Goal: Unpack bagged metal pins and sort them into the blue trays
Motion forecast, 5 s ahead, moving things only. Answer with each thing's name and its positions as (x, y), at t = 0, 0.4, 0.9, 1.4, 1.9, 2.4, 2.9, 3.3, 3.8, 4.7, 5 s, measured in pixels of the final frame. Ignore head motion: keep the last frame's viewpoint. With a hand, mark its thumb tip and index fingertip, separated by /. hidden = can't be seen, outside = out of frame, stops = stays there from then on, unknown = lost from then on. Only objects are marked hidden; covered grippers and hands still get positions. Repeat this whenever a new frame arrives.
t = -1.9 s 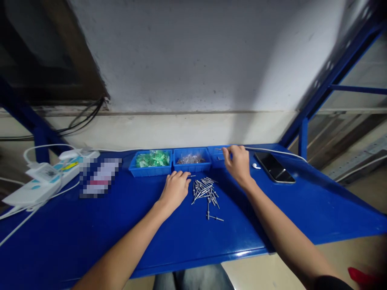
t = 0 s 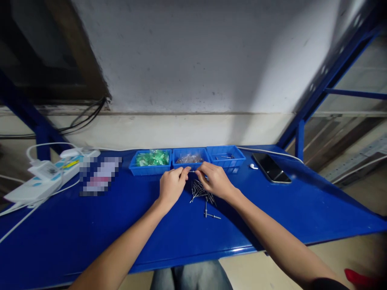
silver metal pin: hidden hidden (189, 182) (184, 183) (186, 182) (190, 178) (189, 176) (193, 170) (191, 173) stops
left hand: (189, 168)/(187, 180) (190, 169)/(184, 180) (186, 186)/(186, 186) (178, 183)/(181, 183) (178, 180)/(181, 182) (186, 178)/(186, 178) (184, 178)/(186, 178) (188, 172)/(189, 170) (185, 170)/(189, 174) (189, 174)/(189, 177) (189, 174)/(190, 178)
right hand: (198, 172)/(198, 176) (197, 170)/(201, 179) (232, 151)/(235, 152) (191, 180)/(190, 178) (192, 181)/(191, 178) (194, 177)/(194, 178) (194, 178)/(193, 180) (197, 171)/(197, 174) (197, 174)/(196, 177) stops

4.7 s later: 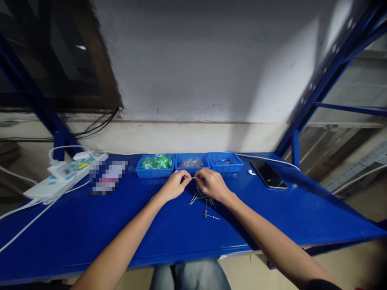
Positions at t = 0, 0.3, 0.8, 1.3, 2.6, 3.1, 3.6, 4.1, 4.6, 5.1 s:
silver metal pin: hidden hidden hidden hidden (194, 178) (219, 160) hidden hidden hidden hidden
left hand: (190, 177)/(191, 180) (191, 177)/(191, 180) (189, 174)/(190, 180) (193, 175)/(191, 182) (191, 177)/(188, 183) (196, 195)/(195, 194) (187, 182)/(188, 184) (191, 178)/(191, 182) (201, 192)/(199, 189) (200, 193)/(200, 195)
right hand: (197, 178)/(196, 178) (197, 178)/(196, 178) (196, 178)/(194, 177) (205, 171)/(203, 173) (197, 178)/(196, 180) (219, 161)/(218, 160) (195, 182)/(192, 178) (198, 177)/(196, 179) (221, 159)/(220, 160) (204, 171)/(202, 168)

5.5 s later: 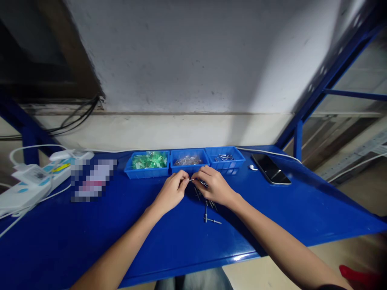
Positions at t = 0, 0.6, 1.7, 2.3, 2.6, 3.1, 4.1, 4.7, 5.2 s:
silver metal pin: hidden hidden hidden hidden hidden (190, 192) (188, 179) (188, 179) hidden
left hand: (187, 179)/(189, 182) (189, 176)/(192, 180) (185, 176)/(188, 176) (185, 178)/(187, 185) (182, 179)/(182, 187) (184, 184)/(187, 182) (184, 174)/(182, 184) (184, 173)/(185, 178) (192, 189)/(199, 186)
right hand: (195, 182)/(192, 181) (197, 178)/(196, 178) (192, 179)/(192, 179) (192, 179)/(192, 180) (191, 181)/(189, 179) (221, 159)/(219, 159) (194, 182)/(193, 181) (193, 180)/(194, 181) (220, 160)/(219, 160)

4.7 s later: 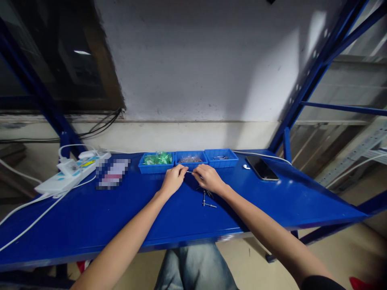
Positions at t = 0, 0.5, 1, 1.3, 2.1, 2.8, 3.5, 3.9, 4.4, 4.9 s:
silver metal pin: hidden hidden (196, 183) (193, 175) hidden hidden hidden hidden hidden hidden
silver metal pin: hidden hidden hidden hidden hidden (191, 183) (191, 173) hidden hidden hidden
left hand: (186, 168)/(187, 172) (193, 182)/(199, 180) (192, 183)/(192, 182) (189, 174)/(191, 174) (191, 179)/(192, 179) (187, 180)/(187, 183) (189, 173)/(189, 174) (186, 176)/(192, 172) (184, 178)/(185, 180) (182, 178)/(183, 180)
right hand: (194, 173)/(195, 175) (217, 158)/(216, 159) (199, 179)/(197, 175) (196, 179)/(194, 175) (211, 159)/(212, 161) (194, 178)/(193, 176) (194, 174)/(194, 176) (210, 160)/(210, 162) (197, 172)/(197, 171) (195, 176)/(195, 175)

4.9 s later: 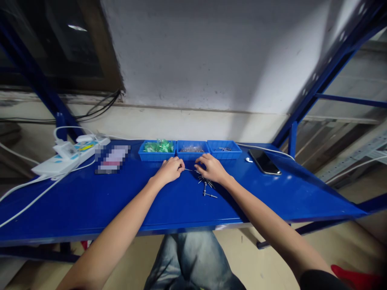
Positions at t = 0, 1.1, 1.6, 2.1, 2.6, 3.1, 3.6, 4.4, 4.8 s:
silver metal pin: hidden hidden hidden hidden hidden (193, 164) (201, 153) hidden hidden
left hand: (182, 167)/(183, 169) (195, 171)/(195, 173) (189, 161)/(188, 167) (191, 160)/(191, 163) (195, 171)/(196, 171) (190, 161)/(189, 166) (191, 162)/(195, 162) (189, 160)/(192, 159) (190, 159)/(191, 164)
right hand: (196, 166)/(196, 164) (200, 162)/(199, 160) (196, 166)/(195, 166) (196, 163)/(196, 164) (215, 150)/(215, 149) (198, 163)/(196, 164) (206, 153)/(205, 154) (198, 163)/(197, 164) (197, 164)/(196, 164)

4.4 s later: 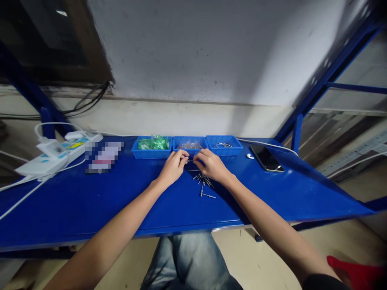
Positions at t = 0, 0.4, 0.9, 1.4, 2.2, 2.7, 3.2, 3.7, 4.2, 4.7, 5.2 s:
silver metal pin: hidden hidden (196, 170) (189, 163) (193, 159) hidden hidden hidden hidden hidden hidden
left hand: (186, 158)/(189, 156) (187, 157)/(188, 162) (191, 170)/(191, 171) (186, 158)/(184, 166) (190, 159)/(190, 159) (194, 160)/(194, 163) (188, 160)/(192, 160) (188, 163)/(192, 164) (188, 163)/(191, 163) (187, 159)/(191, 158) (193, 173)/(192, 174)
right hand: (195, 161)/(194, 162) (194, 162)/(193, 162) (226, 141)/(229, 140) (194, 165)/(194, 163) (197, 157)/(198, 162) (209, 151)/(209, 146) (197, 162)/(196, 165) (197, 162)/(197, 166) (196, 162)/(197, 166) (197, 161)/(196, 163) (213, 147)/(215, 148)

